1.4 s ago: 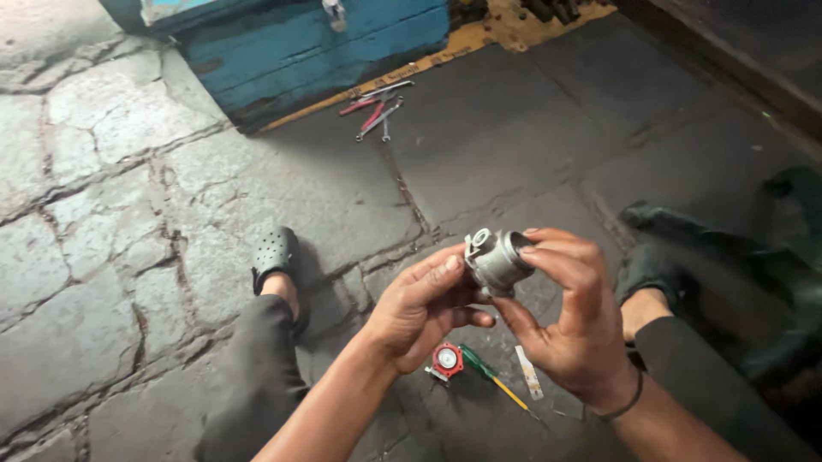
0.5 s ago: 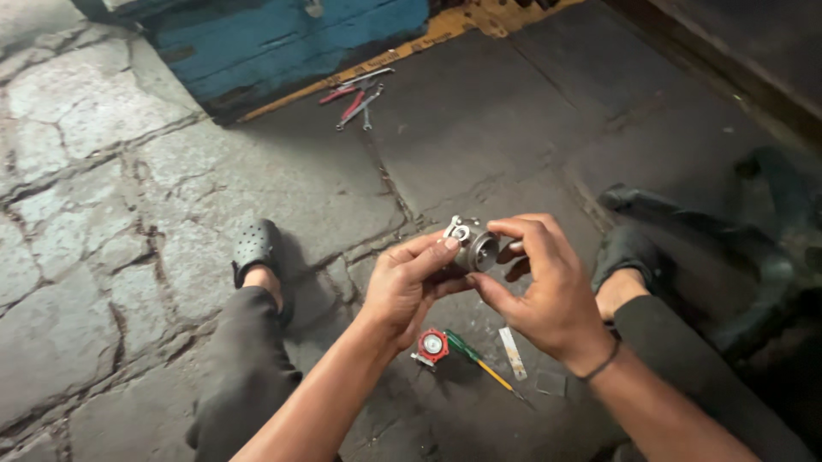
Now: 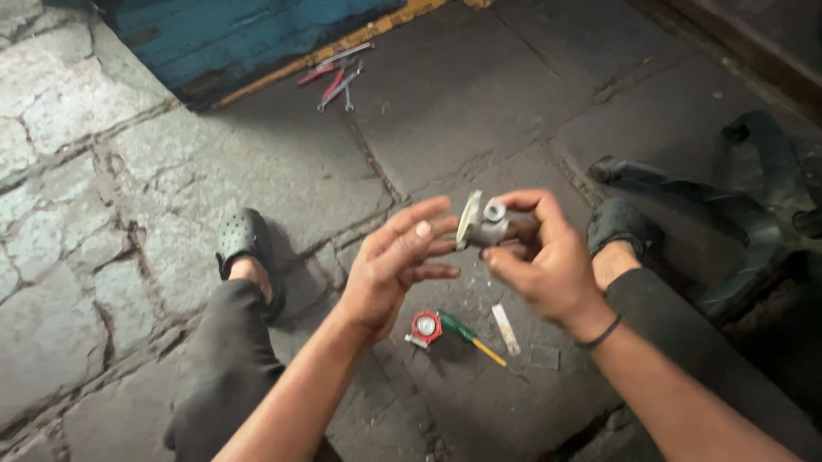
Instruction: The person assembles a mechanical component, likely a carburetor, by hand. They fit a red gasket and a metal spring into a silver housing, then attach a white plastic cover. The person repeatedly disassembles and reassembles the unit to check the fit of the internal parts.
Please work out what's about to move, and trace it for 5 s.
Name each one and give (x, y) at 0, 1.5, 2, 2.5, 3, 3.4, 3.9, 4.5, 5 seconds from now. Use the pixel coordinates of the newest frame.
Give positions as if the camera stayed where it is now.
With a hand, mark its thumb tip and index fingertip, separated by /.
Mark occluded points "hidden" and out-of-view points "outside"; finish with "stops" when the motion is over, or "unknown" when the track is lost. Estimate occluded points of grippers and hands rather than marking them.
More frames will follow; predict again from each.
silver cylindrical housing with whitish flange: (485, 222) (494, 187) (533, 194) (516, 203) (516, 217) (521, 212) (533, 207) (514, 215) (494, 229)
metal pump body with red gasket and lever: (425, 329) (416, 297) (421, 251) (405, 211) (422, 211) (435, 219) (424, 227) (426, 240) (427, 249)
left hand: (424, 227)/(445, 204) (409, 296)/(416, 308) (398, 252)/(411, 257) (417, 237)/(406, 217) (424, 258)/(427, 206) (393, 223)/(440, 218) (417, 252)/(429, 226) (426, 250)/(420, 231) (429, 251)/(420, 235)
right hand: (487, 253)/(498, 203) (524, 202)/(500, 191) (568, 207)/(537, 197) (562, 209)/(527, 202) (551, 198)/(512, 214) (558, 194)/(510, 206) (569, 192)/(525, 201) (555, 195)/(512, 202) (519, 225)/(499, 202)

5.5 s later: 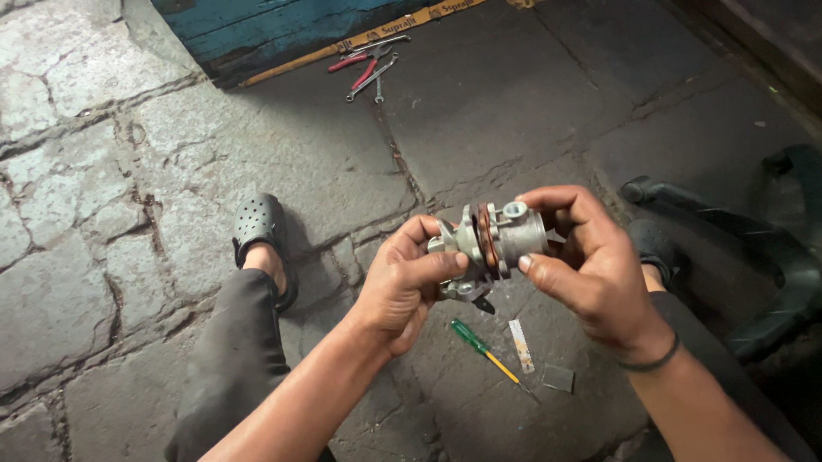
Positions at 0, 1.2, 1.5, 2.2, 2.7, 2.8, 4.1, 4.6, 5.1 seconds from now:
silver cylindrical housing with whitish flange: (519, 236) (512, 259) (517, 260) (517, 262) (507, 262) (499, 262) (509, 275) (494, 244) (504, 236)
metal pump body with red gasket and lever: (465, 249) (461, 261) (462, 262) (465, 265) (457, 266) (450, 267) (479, 265) (453, 246) (450, 235)
left hand: (461, 257)/(443, 230) (489, 309)/(483, 229) (488, 311)/(487, 228) (489, 317)/(485, 227) (494, 321)/(478, 230) (491, 312)/(481, 232) (454, 316)/(496, 217) (485, 289)/(456, 218) (483, 280)/(451, 207)
right hand: (528, 265)/(524, 206) (514, 290)/(506, 235) (521, 292)/(513, 234) (520, 301)/(514, 237) (508, 297)/(502, 232) (503, 300)/(498, 235) (558, 262)/(486, 247) (524, 245)/(490, 228) (522, 259)/(505, 213)

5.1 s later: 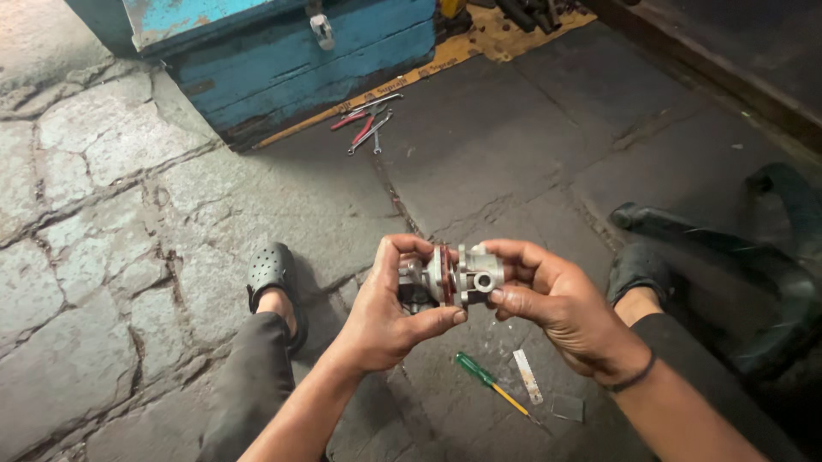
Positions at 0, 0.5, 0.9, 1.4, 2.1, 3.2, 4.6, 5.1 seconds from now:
silver cylindrical housing with whitish flange: (480, 273) (477, 276) (478, 281) (474, 283) (473, 283) (408, 234) (495, 265) (489, 269)
metal pump body with red gasket and lever: (429, 276) (430, 283) (431, 287) (428, 289) (427, 290) (407, 206) (488, 219) (482, 224)
left hand: (461, 315)/(429, 251) (466, 329)/(427, 249) (468, 332)/(429, 251) (467, 329)/(429, 253) (466, 333)/(431, 252) (395, 240)/(401, 164) (442, 217)/(427, 195) (463, 223)/(473, 229)
right hand: (497, 293)/(481, 252) (498, 308)/(481, 247) (497, 313)/(476, 250) (492, 314)/(474, 253) (491, 314)/(473, 253) (490, 263)/(474, 242) (515, 229)/(488, 217) (507, 233)/(483, 219)

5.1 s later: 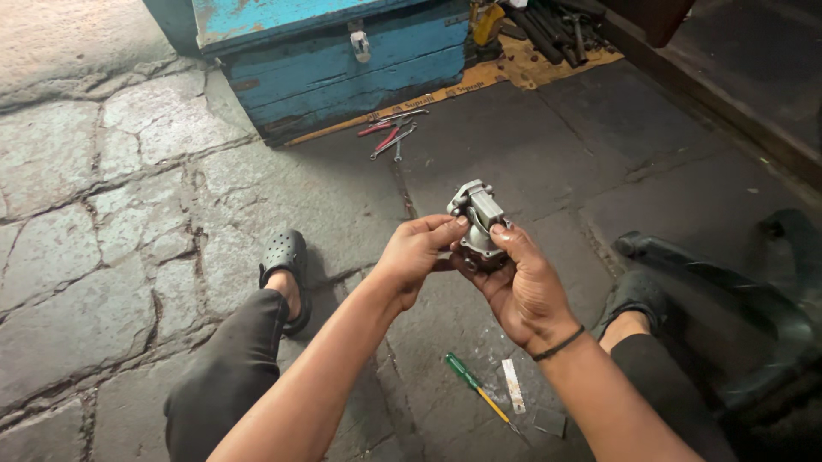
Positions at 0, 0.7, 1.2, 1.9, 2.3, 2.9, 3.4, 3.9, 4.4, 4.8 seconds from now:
silver cylindrical housing with whitish flange: (480, 262) (483, 260) (485, 250) (474, 237) (455, 228) (475, 225) (474, 210) (480, 205) (486, 196) (485, 196)
metal pump body with red gasket and lever: (478, 221) (480, 218) (501, 213) (508, 207) (491, 202) (489, 254) (494, 237) (501, 233) stops
left hand: (463, 221)/(472, 229) (463, 219)/(469, 230) (493, 279)/(460, 203) (504, 258)/(486, 176) (487, 247)/(468, 171) (491, 245)/(459, 188) (478, 243)/(461, 188) (485, 237)/(473, 178) (501, 232)/(480, 169) (504, 227)/(481, 174)
right hand: (498, 229)/(479, 217) (507, 224)/(478, 214) (535, 219)/(485, 209) (542, 220)/(472, 207) (528, 213)/(458, 221) (497, 243)/(477, 236) (501, 239)/(480, 223) (511, 226)/(489, 215) (514, 220)/(493, 208) (516, 215)/(497, 203)

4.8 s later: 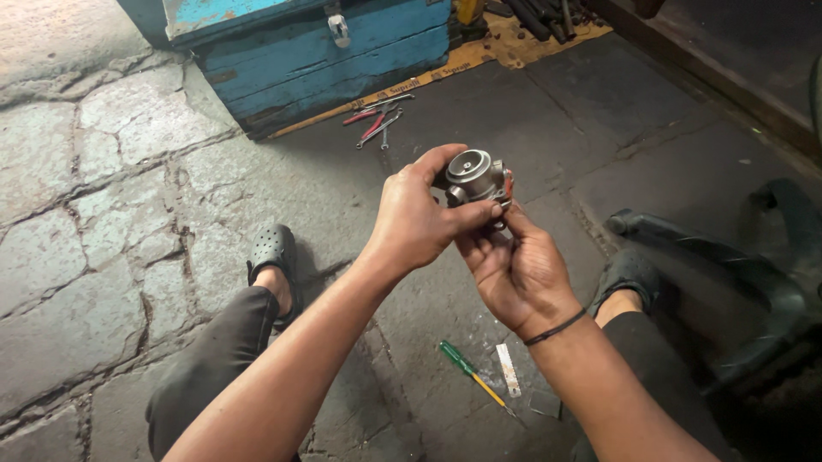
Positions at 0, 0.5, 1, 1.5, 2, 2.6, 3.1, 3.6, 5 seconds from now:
silver cylindrical housing with whitish flange: (473, 177) (467, 176) (466, 174) (468, 174) (474, 178) (469, 181) (465, 183) (473, 184) (449, 217)
metal pump body with red gasket and lever: (496, 214) (492, 213) (485, 215) (487, 215) (494, 212) (493, 223) (488, 220) (494, 220) (482, 225)
left hand: (493, 209)/(469, 154) (492, 204)/(466, 155) (489, 190)/(464, 158) (489, 194)/(464, 160) (486, 220)/(470, 161) (483, 220)/(465, 156) (480, 222)/(466, 152) (485, 223)/(471, 157) (479, 265)/(446, 182)
right hand: (506, 196)/(486, 184) (505, 200)/(489, 188) (503, 205)/(484, 194) (505, 206)/(481, 198) (507, 206)/(482, 199) (505, 206)/(480, 181) (505, 206)/(483, 182) (510, 205)/(489, 178) (511, 248)/(505, 200)

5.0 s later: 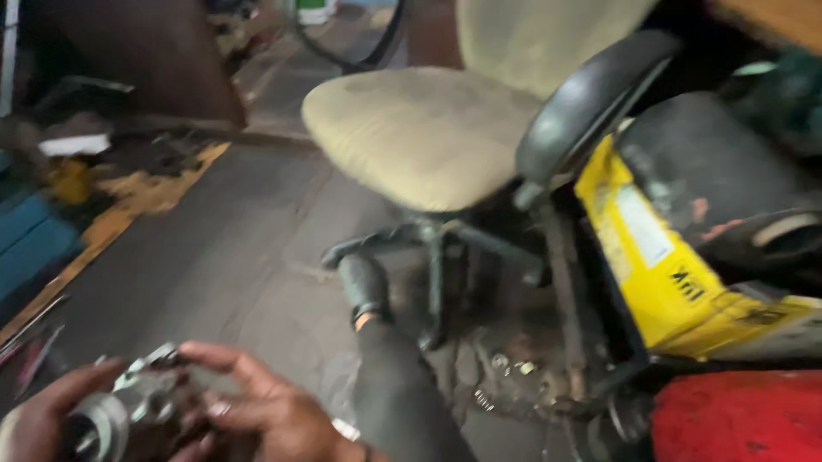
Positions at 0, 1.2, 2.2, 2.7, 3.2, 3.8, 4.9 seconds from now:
silver cylindrical housing with whitish flange: (122, 421) (113, 333) (118, 333) (138, 330) (137, 342) (121, 344) (159, 330)
metal pump body with red gasket and lever: (173, 395) (153, 359) (163, 344) (187, 339) (189, 346) (172, 355) (140, 323)
left hand: (194, 437)/(97, 387) (167, 360)/(105, 329) (153, 362)/(150, 324) (151, 365)/(173, 324) (162, 376)/(168, 325) (166, 364)/(109, 330) (184, 363)/(41, 329)
right hand: (215, 396)/(189, 349) (190, 328)/(143, 358) (205, 352)/(189, 291) (196, 329)/(179, 299) (201, 334)/(178, 305) (210, 332)/(184, 303) (207, 318)/(191, 306)

